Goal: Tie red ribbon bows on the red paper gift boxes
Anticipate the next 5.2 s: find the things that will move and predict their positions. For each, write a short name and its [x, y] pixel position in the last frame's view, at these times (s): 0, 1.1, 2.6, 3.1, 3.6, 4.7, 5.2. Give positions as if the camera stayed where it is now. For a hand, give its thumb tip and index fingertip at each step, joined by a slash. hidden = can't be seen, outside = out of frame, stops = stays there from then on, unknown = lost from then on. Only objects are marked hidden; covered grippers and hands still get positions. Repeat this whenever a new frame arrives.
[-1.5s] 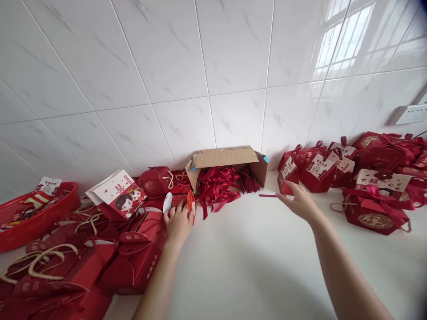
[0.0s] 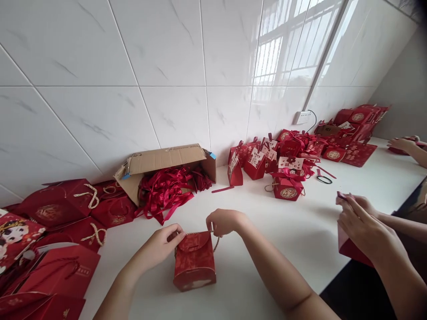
red satin ribbon: hidden hidden hidden [208, 188] [211, 189] [154, 241] [265, 218]
left hand: [186, 232]/[182, 242] [183, 239]/[178, 249] [128, 313]/[142, 276] unknown
right hand: [219, 235]/[211, 235] [213, 236]/[218, 235] [206, 187]/[208, 185] [205, 189]/[206, 189] [209, 186]/[211, 183] [153, 269]/[139, 228] [257, 163]/[250, 168]

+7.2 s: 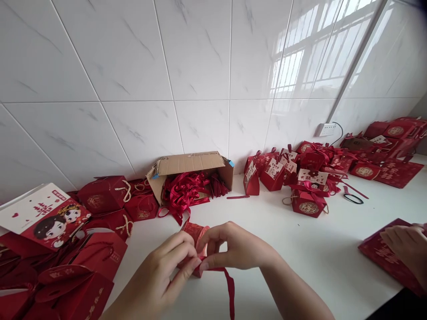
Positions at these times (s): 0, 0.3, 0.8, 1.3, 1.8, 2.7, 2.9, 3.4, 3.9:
red patterned gift box with rope handles: [196, 247] [197, 248] [196, 254] [196, 255] [195, 255] [190, 251] [196, 250] [204, 253] [205, 254]
red satin ribbon: [228, 280] [226, 274] [229, 263] [229, 266] [224, 268] [231, 242] [233, 251] [222, 246] [222, 249]
left hand: [197, 259]/[193, 274] [197, 256]/[196, 268] [193, 238]/[202, 238] [193, 238]/[204, 237] [194, 238]/[194, 245] [180, 234]/[178, 238] [184, 234]/[185, 231] [188, 238]/[190, 230] [189, 238]/[190, 227]
right hand: [202, 274]/[199, 261] [207, 262]/[206, 265] [210, 235]/[222, 240] [206, 238]/[224, 240] [202, 238]/[205, 244] [283, 220]/[277, 225] [260, 211]/[255, 217] [199, 231]/[203, 240] [202, 236]/[210, 244]

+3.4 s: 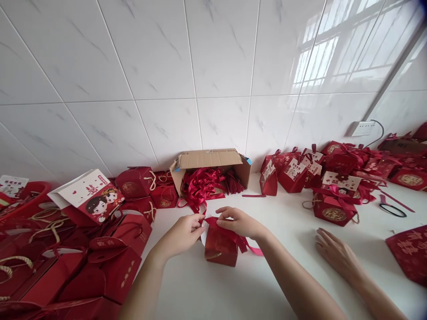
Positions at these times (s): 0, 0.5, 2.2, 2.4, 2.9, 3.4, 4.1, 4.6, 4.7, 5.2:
red satin ribbon: [239, 238] [239, 241] [240, 230] [240, 227] [240, 230] [240, 232] [239, 225] [241, 226] [243, 226] [245, 220]
left hand: [207, 227]/[208, 220] [208, 227]/[208, 217] [211, 227]/[210, 227] [207, 224]/[206, 223] [211, 228]/[206, 239] [201, 272]/[207, 272] [196, 220]/[197, 209] [185, 207]/[186, 203] [184, 203]/[184, 200] [189, 188]/[191, 189]
right hand: [217, 222]/[220, 230] [220, 227]/[228, 235] [246, 219]/[249, 218] [248, 221]/[250, 222] [245, 227]/[248, 225] [254, 247]/[253, 244] [252, 226]/[254, 208] [266, 208]/[259, 213] [264, 206]/[259, 207] [253, 191]/[249, 194]

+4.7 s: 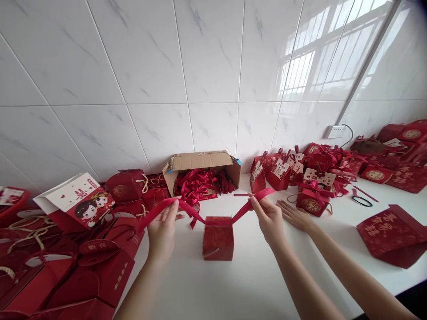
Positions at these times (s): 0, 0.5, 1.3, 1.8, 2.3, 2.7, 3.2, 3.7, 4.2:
red patterned gift box with rope handles: [218, 239] [218, 239] [218, 239] [220, 244] [219, 256] [220, 261] stops
red satin ribbon: [234, 219] [234, 212] [234, 208] [236, 209] [236, 210] [236, 212] [217, 201] [212, 213] [216, 216]
left hand: [178, 201]/[178, 199] [183, 186]/[185, 187] [191, 189]/[192, 188] [192, 190]/[191, 185] [194, 191]/[195, 187] [195, 193]/[198, 192] [220, 203]/[210, 198] [210, 203]/[211, 196] [194, 213]/[191, 198]
right hand: [252, 200]/[247, 202] [241, 186]/[238, 190] [240, 182]/[239, 188] [242, 183]/[239, 182] [242, 185]/[240, 191] [240, 187]/[238, 193] [220, 212]/[210, 206] [227, 208]/[213, 212] [248, 210]/[240, 209]

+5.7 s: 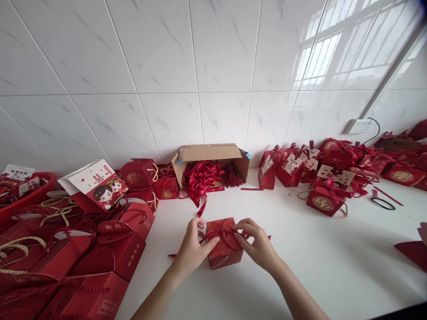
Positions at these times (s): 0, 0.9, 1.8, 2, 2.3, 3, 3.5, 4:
red satin ribbon: [223, 233] [225, 234] [234, 235] [240, 229] [236, 226] [226, 229] [227, 227] [219, 231]
left hand: [215, 236]/[206, 227] [217, 234]/[202, 247] [212, 236]/[206, 231] [229, 240]/[221, 227] [224, 222]/[219, 212] [219, 227]/[211, 216] [214, 235]/[207, 241] [205, 234]/[204, 240]
right hand: [237, 233]/[231, 232] [237, 225]/[243, 235] [252, 224]/[255, 243] [247, 224]/[244, 238] [244, 227]/[240, 232] [229, 230]/[226, 237] [228, 230]/[227, 238] [224, 230]/[224, 235]

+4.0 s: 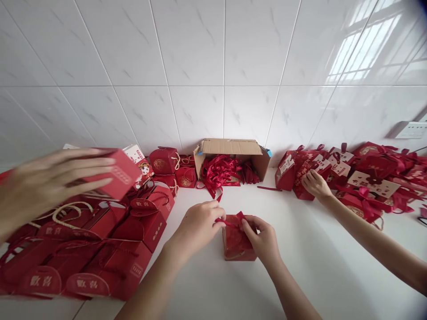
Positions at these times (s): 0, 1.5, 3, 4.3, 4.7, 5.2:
red patterned gift box with rope handles: [239, 238] [239, 238] [239, 238] [239, 250] stops
red satin ribbon: [237, 220] [240, 217] [238, 223] [243, 244] [240, 243] [235, 243]
left hand: [224, 220]/[223, 226] [235, 220]/[235, 226] [234, 227]/[238, 224] [235, 234]/[241, 234] [231, 231]/[236, 232] [233, 226]/[240, 233]
right hand: [242, 220]/[240, 225] [242, 222]/[245, 221] [242, 225]/[237, 233] [253, 233]/[245, 226] [256, 244]/[231, 238] [249, 247]/[227, 246]

